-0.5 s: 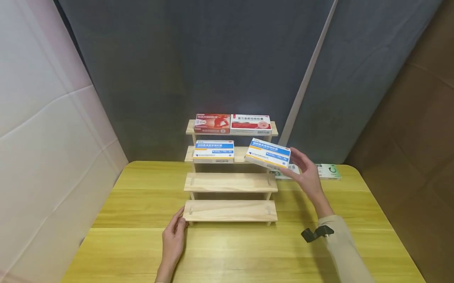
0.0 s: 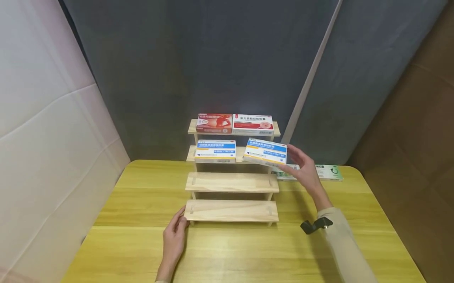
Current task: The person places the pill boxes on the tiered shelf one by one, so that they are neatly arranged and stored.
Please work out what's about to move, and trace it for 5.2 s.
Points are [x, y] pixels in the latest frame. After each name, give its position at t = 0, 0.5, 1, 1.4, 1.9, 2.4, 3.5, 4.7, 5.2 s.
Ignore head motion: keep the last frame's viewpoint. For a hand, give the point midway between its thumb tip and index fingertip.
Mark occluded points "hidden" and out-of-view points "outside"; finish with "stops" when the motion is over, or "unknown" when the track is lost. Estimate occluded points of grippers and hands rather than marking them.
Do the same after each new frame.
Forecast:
blue and white pill box with orange stripe: [265, 153] [262, 151] [259, 152] [256, 152] stops
right hand: [272, 154] [269, 152] [266, 153] [263, 152] [265, 153] [274, 155] [279, 167] [284, 178] [287, 186]

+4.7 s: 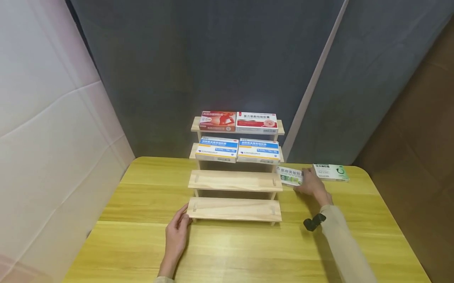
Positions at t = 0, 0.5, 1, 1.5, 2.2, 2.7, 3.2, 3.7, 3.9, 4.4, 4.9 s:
white pill box with green picture band: [289, 176] [295, 180] [298, 185] [302, 187] [310, 185] [308, 187] [308, 190] [300, 194] [298, 195] [289, 198] [279, 196]
right hand: [288, 178] [291, 186] [297, 190] [305, 192] [313, 196] [313, 198] [314, 200] [309, 203] [307, 203] [299, 205] [289, 203]

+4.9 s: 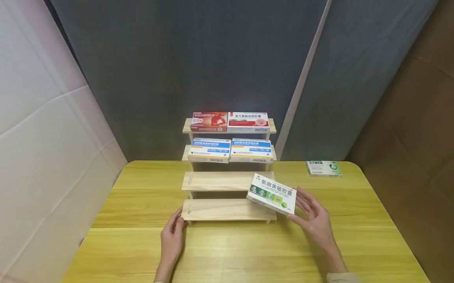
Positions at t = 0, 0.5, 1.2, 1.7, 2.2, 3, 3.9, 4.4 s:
white pill box with green picture band: [272, 194] [263, 192] [245, 189] [236, 187] [230, 188] [218, 183] [210, 180] [211, 179]
right hand: [283, 201] [274, 198] [256, 192] [246, 190] [239, 189] [227, 182] [219, 178] [220, 177]

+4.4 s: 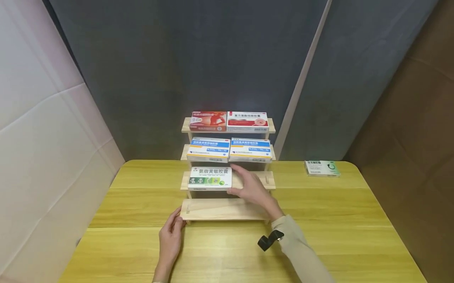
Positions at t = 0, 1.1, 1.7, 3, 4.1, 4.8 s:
right hand: [219, 176] [243, 183] [267, 182] [315, 175] [320, 180] [318, 178]

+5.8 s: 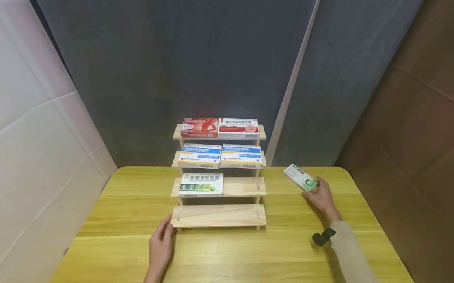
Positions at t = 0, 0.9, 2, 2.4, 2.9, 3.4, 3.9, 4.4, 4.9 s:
white and green pill box with ring logo: [301, 178] [299, 179] [303, 186] [305, 186] [305, 186] [306, 190] [302, 197] [287, 199] [275, 199]
right hand: [300, 184] [300, 186] [305, 191] [307, 194] [308, 197] [312, 201] [311, 207] [298, 208] [287, 205]

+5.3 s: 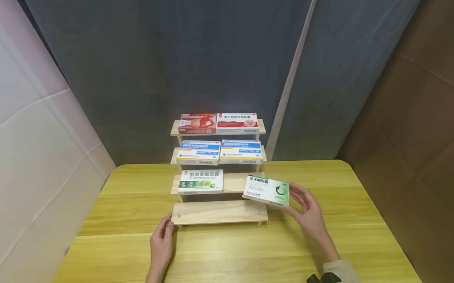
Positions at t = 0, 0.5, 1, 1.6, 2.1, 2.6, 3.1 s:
white and green pill box with ring logo: [266, 191] [256, 185] [251, 184] [246, 183] stops
right hand: [277, 194] [266, 187] [260, 183] [254, 182] [252, 181] stops

